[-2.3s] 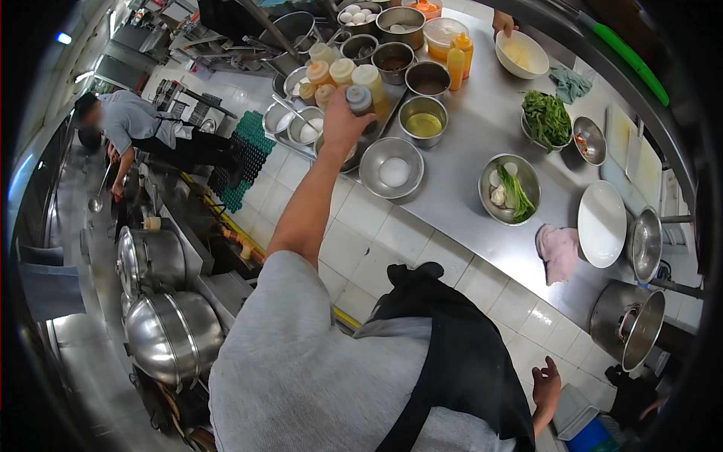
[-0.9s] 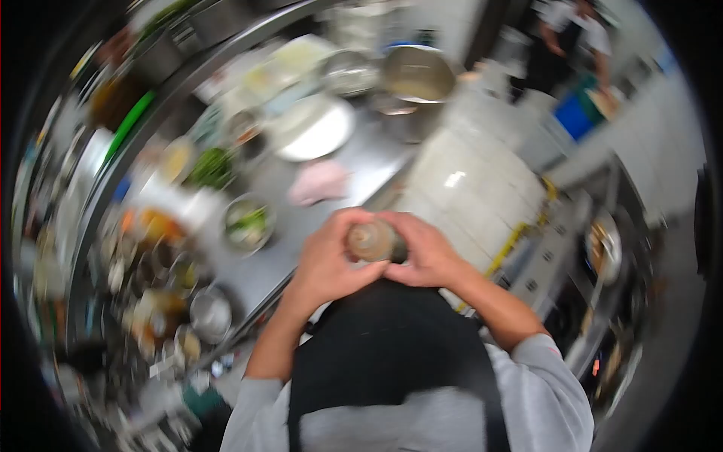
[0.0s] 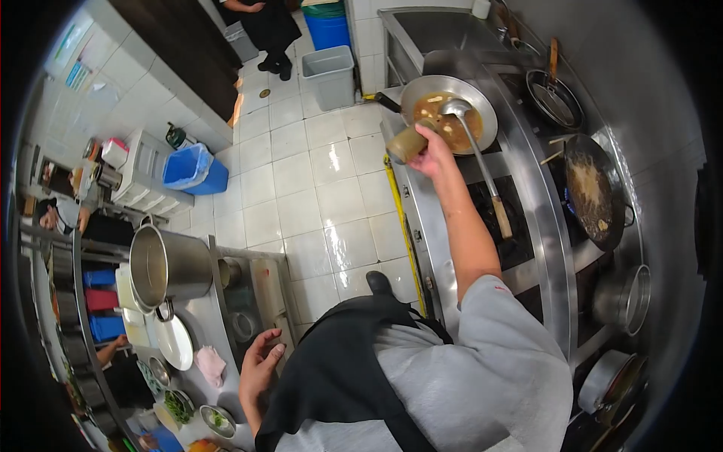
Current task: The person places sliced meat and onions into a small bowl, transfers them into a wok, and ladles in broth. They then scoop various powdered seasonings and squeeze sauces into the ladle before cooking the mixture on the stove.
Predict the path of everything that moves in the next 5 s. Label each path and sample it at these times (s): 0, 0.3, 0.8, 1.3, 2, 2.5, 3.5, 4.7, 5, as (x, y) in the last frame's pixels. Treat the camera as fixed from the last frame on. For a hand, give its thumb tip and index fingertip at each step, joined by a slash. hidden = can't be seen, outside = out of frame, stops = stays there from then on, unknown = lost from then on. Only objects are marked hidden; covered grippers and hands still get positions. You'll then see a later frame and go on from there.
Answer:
squeeze bottle of brown sauce: (409, 142) (411, 134) (298, 274) (217, 449) outside outside hidden hidden hidden
long steel ladle with wooden grip: (481, 164) (481, 164) hidden hidden hidden hidden (474, 165) (445, 121) (444, 137)
left hand: (283, 348)/(279, 333) (281, 350)/(279, 336) (267, 380)/(260, 361) outside outside outside (282, 338)/(275, 329) (295, 204)/(295, 200) (303, 202)/(306, 198)
right hand: (416, 126)/(413, 133) (422, 120)/(415, 127) (346, 203)/(357, 173) outside/(212, 447) (253, 419)/(241, 406) (273, 394)/(265, 376) (482, 203)/(491, 189) (426, 156)/(429, 158) (431, 195)/(448, 183)

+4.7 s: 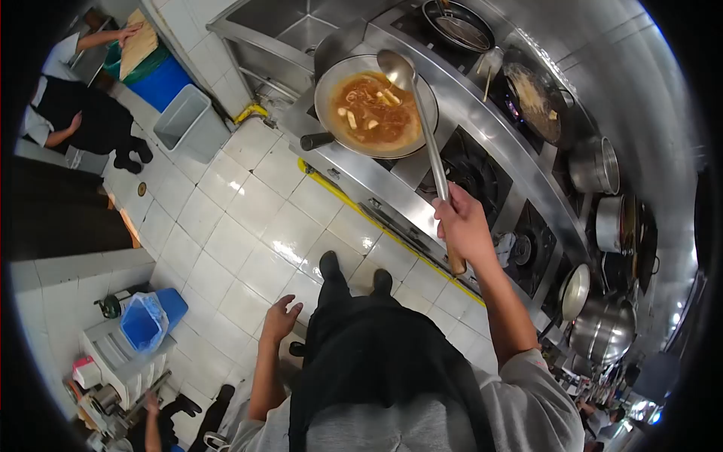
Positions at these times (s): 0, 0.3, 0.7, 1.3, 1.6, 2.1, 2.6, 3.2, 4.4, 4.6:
long steel ladle with wooden grip: (430, 147) (417, 153) (518, 318) (509, 391) (511, 387) (511, 385) (505, 382) (478, 386) hidden hidden
left hand: (301, 306)/(291, 298) (306, 298)/(299, 289) (390, 327)/(381, 313) (545, 333)/(535, 326) (554, 325)/(545, 325) (554, 325)/(549, 331) (556, 325)/(548, 331) (551, 328)/(541, 333) (637, 258)/(629, 251) (637, 248)/(634, 249)
right hand: (434, 201)/(432, 196) (441, 220)/(446, 196) (516, 368)/(511, 354) (492, 405)/(491, 406) (493, 405)/(492, 405) (503, 400)/(500, 401) (495, 398)/(490, 399) (468, 400)/(462, 401) (450, 407)/(448, 404) (459, 403)/(456, 401)

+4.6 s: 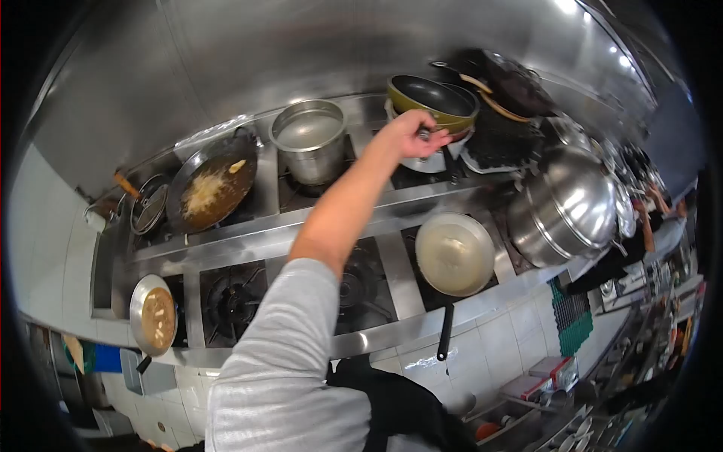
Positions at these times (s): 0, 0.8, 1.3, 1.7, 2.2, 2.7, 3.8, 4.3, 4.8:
long steel ladle with wooden grip: hidden (504, 391) (536, 400) (517, 396) (474, 414) outside outside outside hidden
black nonstick pan with olive-yellow exterior: (432, 102) (446, 105) (521, 301) (523, 330) (500, 353) (479, 378) outside outside outside
left hand: (435, 128)/(439, 132) (449, 231)/(446, 223) (480, 400)/(484, 390) (462, 399)/(466, 391) (424, 397)/(429, 391) (377, 422)/(384, 416) (277, 448)/(283, 449) outside outside
right hand: (444, 444)/(445, 441) (493, 406)/(488, 411) (506, 422)/(506, 418) (480, 437)/(490, 423) outside/(442, 440) outside outside outside unknown

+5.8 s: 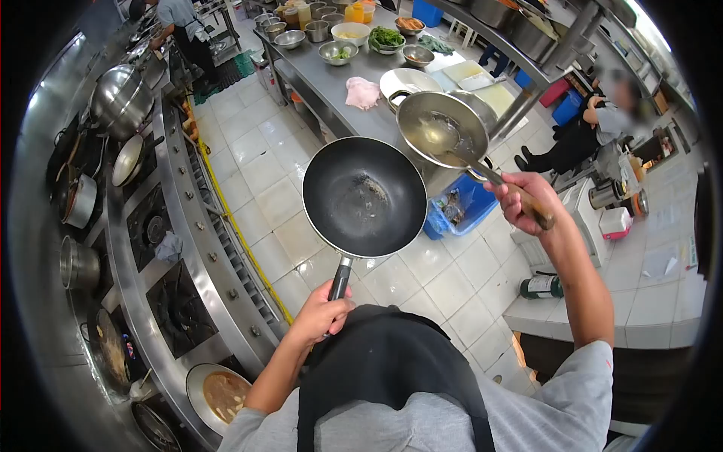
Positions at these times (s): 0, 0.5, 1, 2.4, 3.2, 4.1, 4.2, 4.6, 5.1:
long steel ladle with wooden grip: (480, 169) (517, 186) (498, 216) (496, 170) (522, 201) (462, 245) (478, 227) (500, 173) (504, 179)
black nonstick pan with olive-yellow exterior: (364, 198) (380, 209) (374, 201) (360, 205) (370, 201) (368, 202) stops
left hand: (352, 305)/(348, 295) (373, 311)/(369, 302) (371, 303)/(366, 296) (362, 310)/(357, 301) (367, 306)/(363, 298) stops
right hand: (504, 174)/(493, 186) (539, 189)/(527, 199) (546, 238)/(517, 245) (513, 171)/(505, 182) (556, 211)/(531, 219) (507, 306)/(496, 281) (522, 297)/(514, 267) (518, 205)/(518, 208) (528, 178)/(511, 189)

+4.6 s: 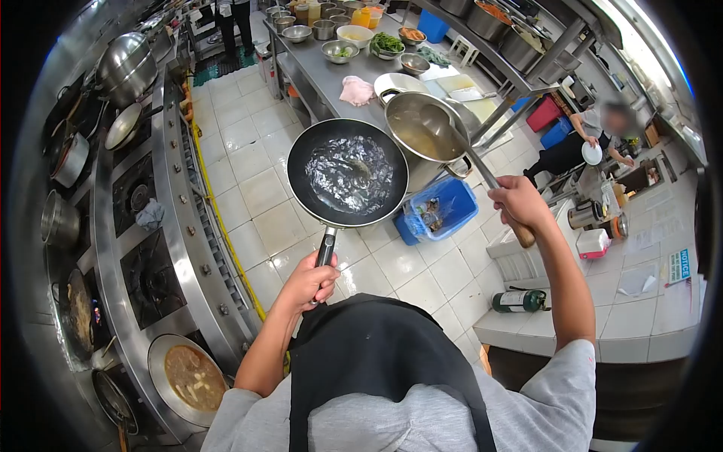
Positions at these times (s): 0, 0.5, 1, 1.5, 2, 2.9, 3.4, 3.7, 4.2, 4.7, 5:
long steel ladle with wooden grip: (477, 163) (479, 167) (492, 177) (443, 211) (483, 177) (479, 168) (489, 174) (455, 191) (445, 200) (472, 168) (482, 167)
right hand: (492, 192)/(492, 197) (503, 168)/(486, 177) (532, 197)/(504, 200) (489, 246)/(464, 245) (507, 234)/(498, 214) (505, 170)/(484, 177) (531, 191)/(500, 195) (512, 215)/(475, 218) (485, 263)/(474, 234) (489, 184)/(487, 193) (503, 171)/(493, 181)

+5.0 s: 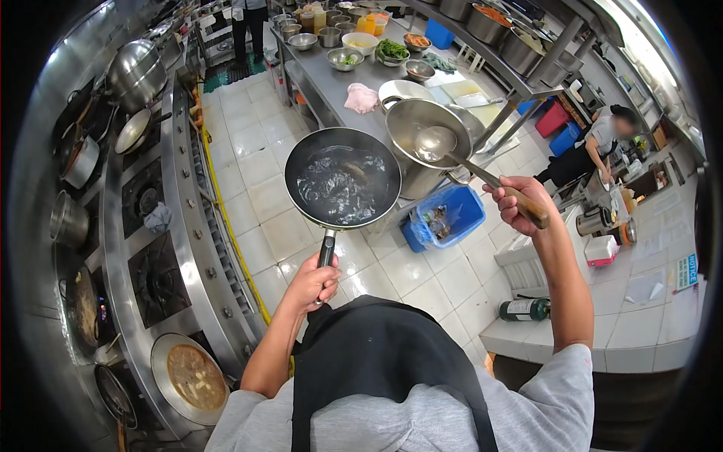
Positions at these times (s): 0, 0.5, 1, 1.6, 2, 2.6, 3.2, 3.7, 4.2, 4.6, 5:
long steel ladle with wooden grip: (480, 173) (474, 175) (301, 196) (179, 167) (157, 131) (153, 115) (160, 112) stops
black nonstick pan with olive-yellow exterior: (342, 177) (335, 184) (238, 198) (149, 185) (137, 189) stops
blue-grey cloth: (157, 218) (157, 218) (157, 218) (157, 218) (157, 218) (157, 218) (151, 215) (158, 154) (155, 151) (167, 227) (160, 260)
left hand: (339, 273)/(334, 265) (341, 274)/(337, 266) (271, 272)/(266, 270) (177, 216)/(173, 215) (167, 190)/(164, 193) (164, 174)/(162, 178) (157, 204)/(152, 207) (169, 148)/(161, 147) (167, 144)/(162, 143) (177, 227)/(171, 225) (181, 255)/(168, 262)
right hand: (502, 177)/(491, 187) (541, 204)/(506, 208) (351, 209)/(333, 212) (196, 170)/(189, 156) (166, 123)/(163, 127) (166, 104)/(160, 102) (168, 105)/(161, 103) (168, 100)/(161, 100) (171, 101)/(163, 100) (158, 103)/(155, 104) (198, 200)/(197, 195)

